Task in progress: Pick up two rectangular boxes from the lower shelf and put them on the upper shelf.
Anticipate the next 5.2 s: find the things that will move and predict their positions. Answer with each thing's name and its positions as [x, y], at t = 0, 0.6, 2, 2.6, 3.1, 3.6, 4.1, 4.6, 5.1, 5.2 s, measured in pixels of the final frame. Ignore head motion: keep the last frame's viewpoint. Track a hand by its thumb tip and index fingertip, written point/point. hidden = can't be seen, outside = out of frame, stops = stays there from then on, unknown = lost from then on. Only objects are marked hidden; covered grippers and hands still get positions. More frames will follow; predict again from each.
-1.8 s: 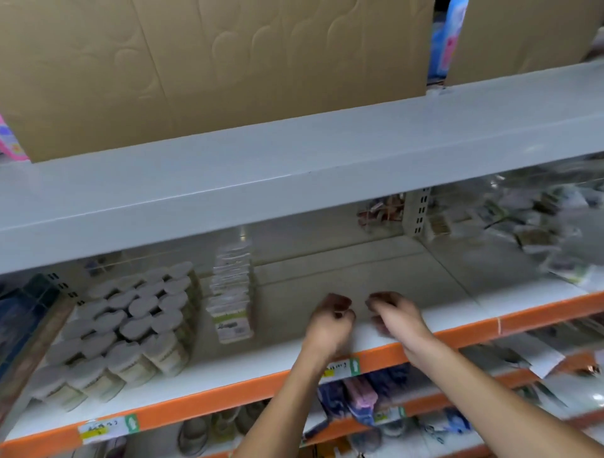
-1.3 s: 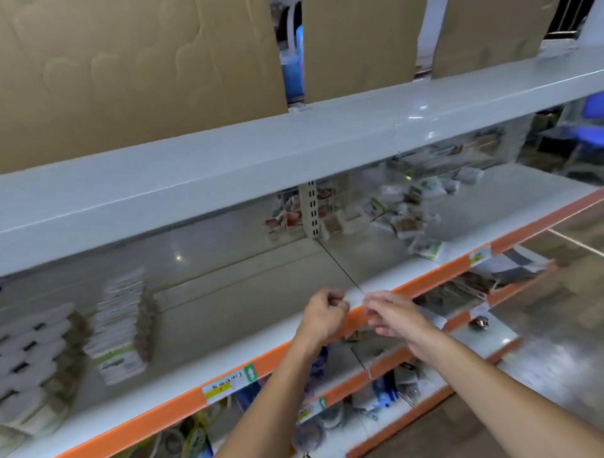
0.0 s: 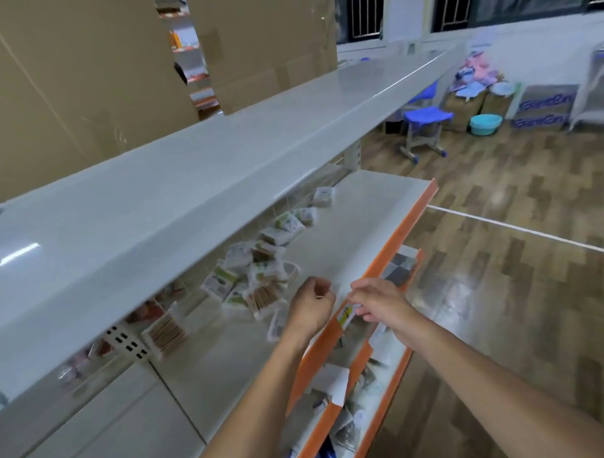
green-and-white cotton swab packet: [306, 216] [306, 216] [305, 212] [336, 222] [340, 235] [343, 234] [328, 245] [317, 294] [318, 402] [316, 440]
green-and-white cotton swab packet: [324, 196] [324, 196] [327, 190] [347, 215] [365, 220] [359, 216] [346, 225] [329, 259] [314, 331] [312, 357]
left hand: [329, 293]/[329, 285] [349, 246]/[347, 241] [331, 217]/[310, 208] [341, 216]/[332, 220] [352, 225]/[332, 239] [346, 234]/[340, 230] [333, 244]/[331, 240] [331, 293]/[320, 291] [340, 398]/[327, 402] [341, 436]/[325, 446]
right hand: [348, 294]/[350, 286] [374, 238]/[370, 234] [346, 205]/[325, 192] [350, 201]/[344, 204] [365, 214]/[361, 210] [362, 211]/[362, 213] [355, 220]/[349, 220] [340, 249]/[333, 248] [332, 321]/[321, 319] [330, 346]/[318, 346]

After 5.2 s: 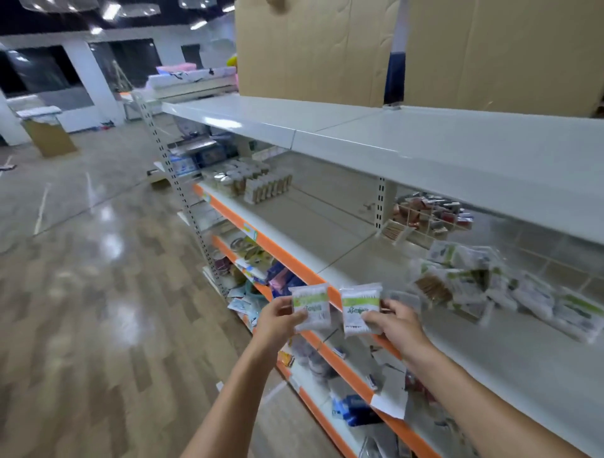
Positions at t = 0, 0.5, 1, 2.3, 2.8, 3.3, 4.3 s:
green-and-white cotton swab packet: [311, 307] [223, 284] [185, 266] [235, 192] [242, 193] stops
green-and-white cotton swab packet: [361, 309] [269, 283] [223, 258] [250, 196] [252, 196] [246, 196] [242, 195]
left hand: [306, 313]/[303, 303] [221, 294]/[219, 286] [184, 276]/[183, 268] [233, 196]/[235, 190] [240, 195]/[243, 189] [238, 195]/[242, 186] [227, 198]/[234, 189]
right hand: [364, 317]/[363, 306] [272, 289]/[272, 281] [221, 262]/[225, 257] [248, 199]/[253, 195] [249, 198]/[256, 196] [242, 202]/[250, 196] [238, 197]/[248, 196]

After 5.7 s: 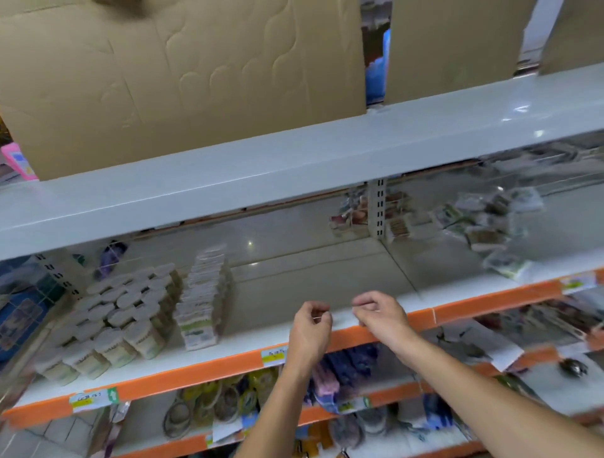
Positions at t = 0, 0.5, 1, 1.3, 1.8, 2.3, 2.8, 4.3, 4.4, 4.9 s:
green-and-white cotton swab packet: hidden hidden [495, 221] [495, 221] [495, 221] [495, 221] [504, 219] [492, 229] [484, 231] [439, 264]
green-and-white cotton swab packet: hidden hidden [513, 230] [513, 230] [513, 230] [513, 230] [516, 232] [523, 223] [517, 222] [461, 246]
left hand: [326, 314]/[329, 309] [459, 302]/[466, 299] [530, 283]/[541, 282] [528, 249]/[531, 247] [516, 229]/[515, 228] [516, 215]/[506, 233] [514, 223]/[521, 229] [501, 233]/[489, 232] [493, 236]/[482, 235] [452, 267]/[438, 268]
right hand: [353, 312]/[352, 306] [489, 318]/[491, 312] [579, 297]/[577, 294] [572, 265]/[570, 263] [556, 247]/[554, 243] [545, 239]/[531, 225] [534, 238]/[520, 220] [538, 219]/[535, 216] [533, 218]/[529, 217] [480, 243]/[472, 236]

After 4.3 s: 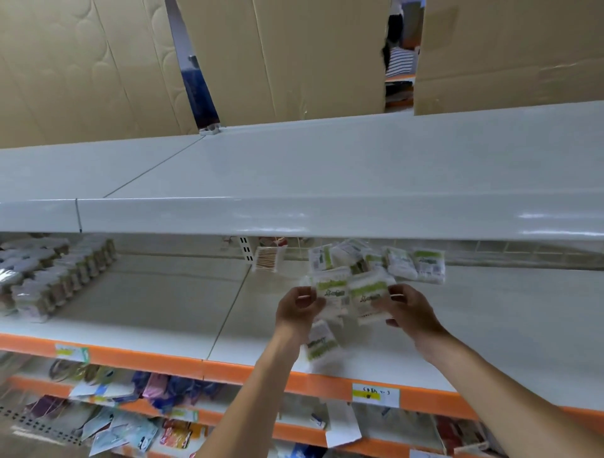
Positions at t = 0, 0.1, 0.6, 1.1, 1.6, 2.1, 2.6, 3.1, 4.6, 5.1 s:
green-and-white cotton swab packet: [331, 293] [319, 293] [219, 319] [112, 342] [15, 366] [26, 326] [78, 284] [115, 255] [78, 245] [78, 245]
green-and-white cotton swab packet: [370, 297] [359, 294] [266, 305] [170, 326] [98, 335] [87, 307] [107, 283] [133, 275] [130, 251] [129, 253]
left hand: [322, 303]/[315, 297] [309, 304]/[302, 298] [210, 327]/[203, 324] [109, 355]/[106, 353] [18, 378]/[13, 372] [31, 337]/[27, 332] [83, 291]/[87, 285] [115, 260]/[121, 253] [93, 286]/[100, 269] [110, 280]/[119, 278]
right hand: [373, 299]/[378, 294] [362, 297]/[367, 293] [268, 309]/[273, 298] [171, 333]/[174, 321] [97, 345]/[102, 331] [84, 314]/[88, 305] [105, 289]/[109, 280] [129, 284]/[136, 274] [127, 260]/[140, 255] [134, 268]/[148, 263]

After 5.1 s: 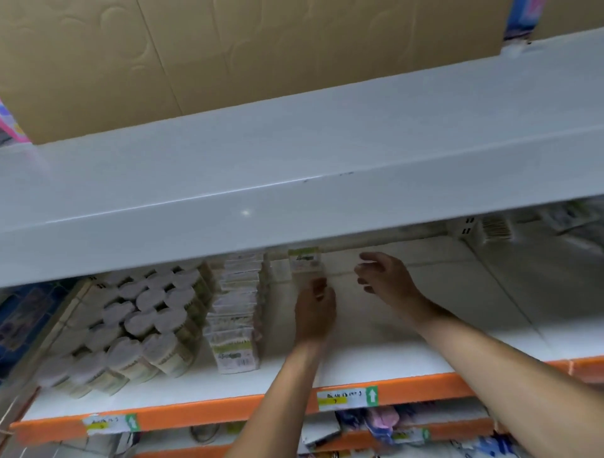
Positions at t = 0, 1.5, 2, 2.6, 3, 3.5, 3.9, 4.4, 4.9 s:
left hand: [328, 289]/[332, 285] outside outside outside outside outside outside outside outside
right hand: [356, 268]/[359, 258] outside outside outside outside outside outside outside outside

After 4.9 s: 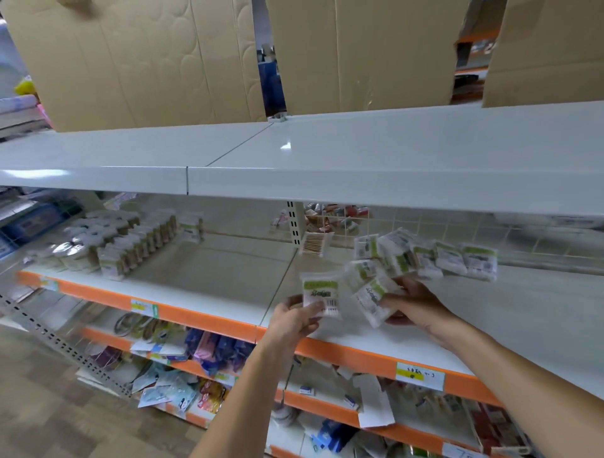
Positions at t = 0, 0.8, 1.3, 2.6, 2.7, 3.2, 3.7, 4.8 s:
green-and-white cotton swab packet: [321, 294] [192, 310] [121, 305] [171, 237] [175, 235] [181, 233] [183, 227] hidden
green-and-white cotton swab packet: [377, 298] [242, 304] [167, 305] [171, 259] [168, 261] [171, 248] [176, 237] [177, 238]
left hand: [325, 308]/[314, 302] [198, 325]/[192, 319] [125, 316]/[121, 310] [171, 243]/[169, 238] [173, 241]/[172, 234] [176, 241]/[174, 232] [158, 255]/[163, 244] [250, 292]/[230, 295]
right hand: [377, 301]/[379, 284] [248, 301]/[255, 294] [173, 302]/[181, 292] [182, 262]/[185, 265] [179, 264]/[181, 263] [180, 252]/[186, 245] [180, 239]/[192, 233] [275, 319]/[290, 317]

